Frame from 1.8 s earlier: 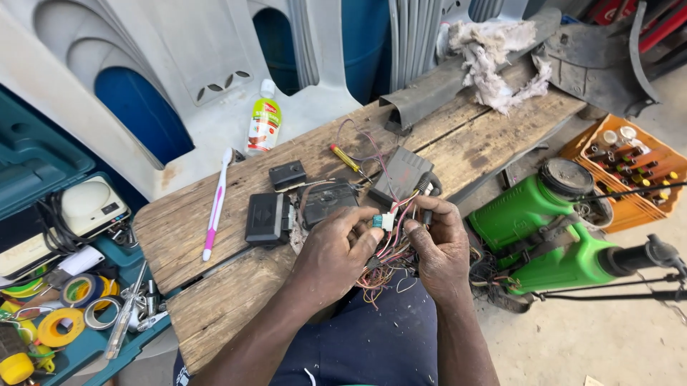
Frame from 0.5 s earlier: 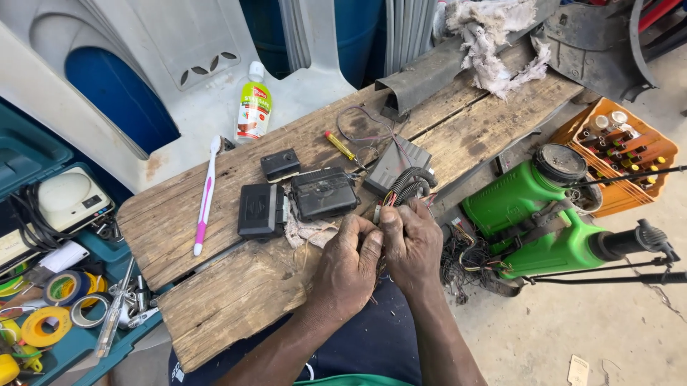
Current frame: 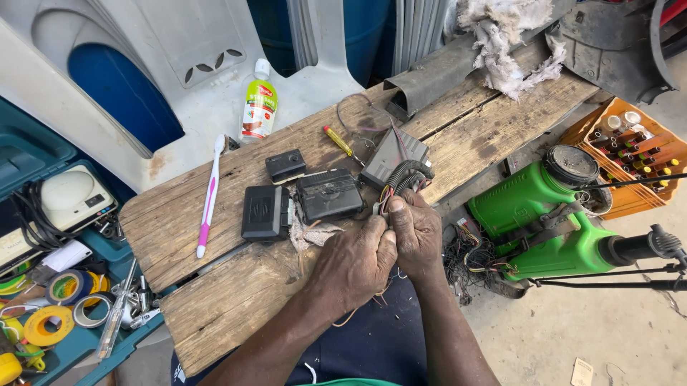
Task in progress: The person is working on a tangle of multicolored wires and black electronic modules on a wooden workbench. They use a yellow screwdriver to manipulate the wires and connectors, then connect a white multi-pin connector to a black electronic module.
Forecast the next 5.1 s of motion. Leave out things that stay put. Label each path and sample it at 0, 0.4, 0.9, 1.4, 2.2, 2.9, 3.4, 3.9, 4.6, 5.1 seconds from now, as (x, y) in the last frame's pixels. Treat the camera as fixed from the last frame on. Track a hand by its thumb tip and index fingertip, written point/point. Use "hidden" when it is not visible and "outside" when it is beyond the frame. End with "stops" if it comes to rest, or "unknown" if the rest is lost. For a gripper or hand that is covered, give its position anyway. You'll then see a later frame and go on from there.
multicolored wire harness with white connectors: (394, 204) (393, 198) (392, 196) (421, 241) (416, 232) (414, 228) (411, 246) (404, 254) (386, 248) (402, 249)
left hand: (392, 231)/(384, 241) (395, 230)/(391, 234) (385, 231)/(384, 235) (388, 227)/(393, 203) (413, 230)/(403, 237) (409, 253)/(403, 267) (380, 244)/(390, 266) (205, 223)/(235, 225) (255, 241)/(266, 251) (392, 259)/(384, 227)
right hand: (396, 199)/(390, 230) (408, 193)/(391, 213) (404, 197)/(384, 208) (464, 199)/(454, 230) (418, 219)/(413, 226) (422, 242)/(416, 270) (425, 233)/(409, 248) (443, 214)/(431, 209) (430, 211)/(423, 203) (442, 218)/(422, 258)

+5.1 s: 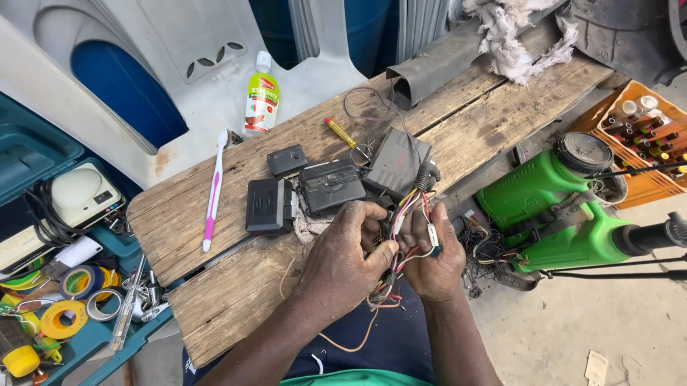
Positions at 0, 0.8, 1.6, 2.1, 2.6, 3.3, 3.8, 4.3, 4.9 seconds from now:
multicolored wire harness with white connectors: (403, 238) (389, 240) (391, 244) (396, 248) (392, 247) (398, 255) (400, 263) (403, 267) (421, 278)
left hand: (392, 248)/(383, 216) (377, 226)/(383, 211) (384, 216)/(377, 232) (388, 216)/(378, 240) (374, 220)/(376, 245) (377, 217)/(389, 251) (382, 227)/(389, 257) (377, 230)/(384, 267) (388, 234)/(394, 259)
right hand: (443, 206)/(424, 247) (409, 214)/(399, 207) (399, 216)/(387, 231) (397, 217)/(388, 240) (390, 221)/(397, 247) (385, 239)/(390, 254) (393, 242)/(400, 249) (391, 249)/(400, 259) (411, 274)/(425, 274)

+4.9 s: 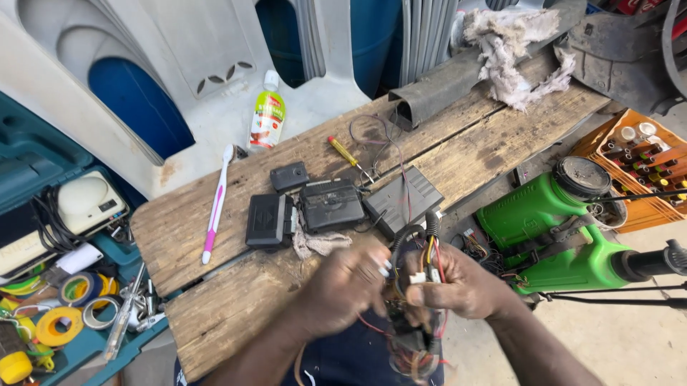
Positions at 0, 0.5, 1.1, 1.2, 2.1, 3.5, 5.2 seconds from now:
multicolored wire harness with white connectors: (415, 300) (416, 266) (398, 278) (389, 269) (402, 261) (415, 288) (426, 275)
left hand: (384, 255)/(390, 280) (199, 259)/(224, 252) (133, 242)/(144, 238) (207, 245)/(219, 237) (393, 250)/(379, 254) (404, 271)/(399, 299) (135, 269)/(143, 260)
right hand: (406, 296)/(419, 296) (420, 237)/(422, 249) (436, 219)/(405, 229) (430, 211)/(392, 236) (392, 229)/(382, 225) (409, 249)/(402, 240) (465, 217)/(446, 220)

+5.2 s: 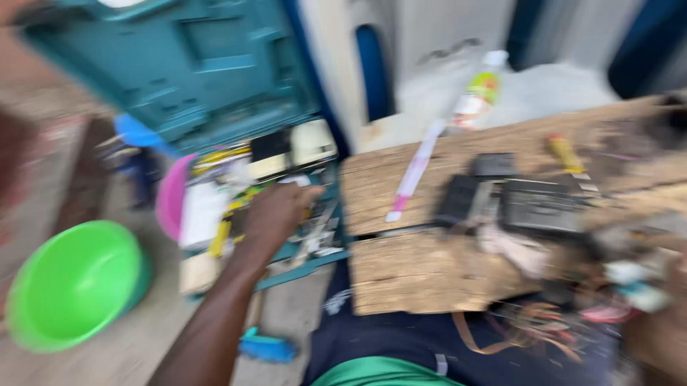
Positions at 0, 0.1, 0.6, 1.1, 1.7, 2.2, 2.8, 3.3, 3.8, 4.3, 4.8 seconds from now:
multicolored wire harness with white connectors: (585, 306) (554, 296) (572, 291) (590, 285) (583, 317) (583, 302) (572, 315) (651, 338) (654, 347) (657, 357) (655, 355)
left hand: (303, 204)/(308, 199) (323, 196)/(313, 203) (579, 300)/(543, 283) (569, 282)/(542, 283) (575, 293)/(563, 319) (580, 282)/(558, 305) (568, 282)/(553, 301) (373, 195)/(364, 221) (258, 179)/(250, 216) (556, 279)/(568, 272) (621, 269)/(637, 291)
right hand: (677, 258)/(638, 254) (645, 247)/(625, 267) (636, 257)/(572, 240) (603, 247)/(574, 273) (611, 269)/(562, 262) (571, 290)/(579, 289) (612, 285)/(595, 300) outside/(668, 267) unknown

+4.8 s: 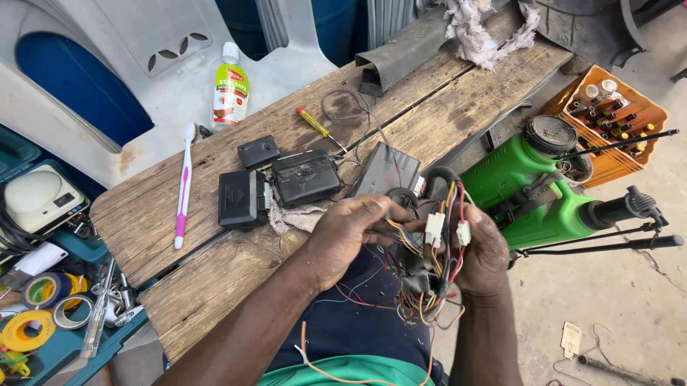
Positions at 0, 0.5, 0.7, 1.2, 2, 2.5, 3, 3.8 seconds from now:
multicolored wire harness with white connectors: (429, 257) (426, 244) (409, 243) (375, 245) (379, 243) (453, 273) (467, 251) (458, 239)
large dark gray electronic module: (386, 175) (386, 175) (386, 175) (386, 175) (394, 191) (410, 191) (471, 162) (515, 155)
medium black electronic module: (307, 177) (307, 177) (307, 177) (307, 177) (307, 177) (307, 177) (307, 177) (316, 154)
left hand: (389, 203)/(408, 215) (402, 224)/(407, 197) (439, 286)/(418, 216) (362, 215)/(373, 197) (364, 209)/(377, 186) (407, 297)/(456, 282) (425, 281)/(429, 242) (334, 187)/(347, 182)
right hand: (477, 219)/(459, 242) (467, 194)/(441, 209) (423, 194)/(412, 207) (457, 196)/(443, 205) (440, 179)/(417, 189) (437, 189)/(428, 196) (512, 162)/(497, 165) (553, 169)/(545, 170)

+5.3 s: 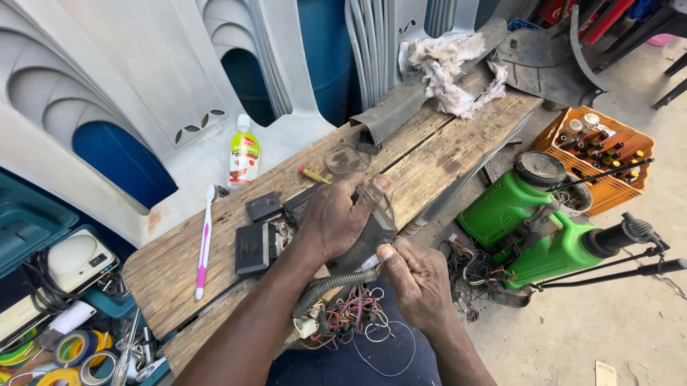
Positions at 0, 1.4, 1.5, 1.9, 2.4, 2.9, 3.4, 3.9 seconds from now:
multicolored wire harness with white connectors: (343, 306) (372, 296) (374, 300) (368, 294) (369, 288) stops
large dark gray electronic module: (363, 238) (371, 219) (375, 224) (397, 217) stops
left hand: (387, 181)/(374, 201) (397, 156)/(375, 178) (406, 163)/(391, 163) (432, 176)/(407, 198) (434, 179)/(411, 200) (433, 171)/(409, 199) (435, 175)/(411, 201) (428, 171)/(409, 196)
right hand: (384, 244)/(392, 276) (397, 270)/(385, 252) (390, 252)/(397, 273) (404, 240)/(393, 256) (407, 229)/(394, 252) stops

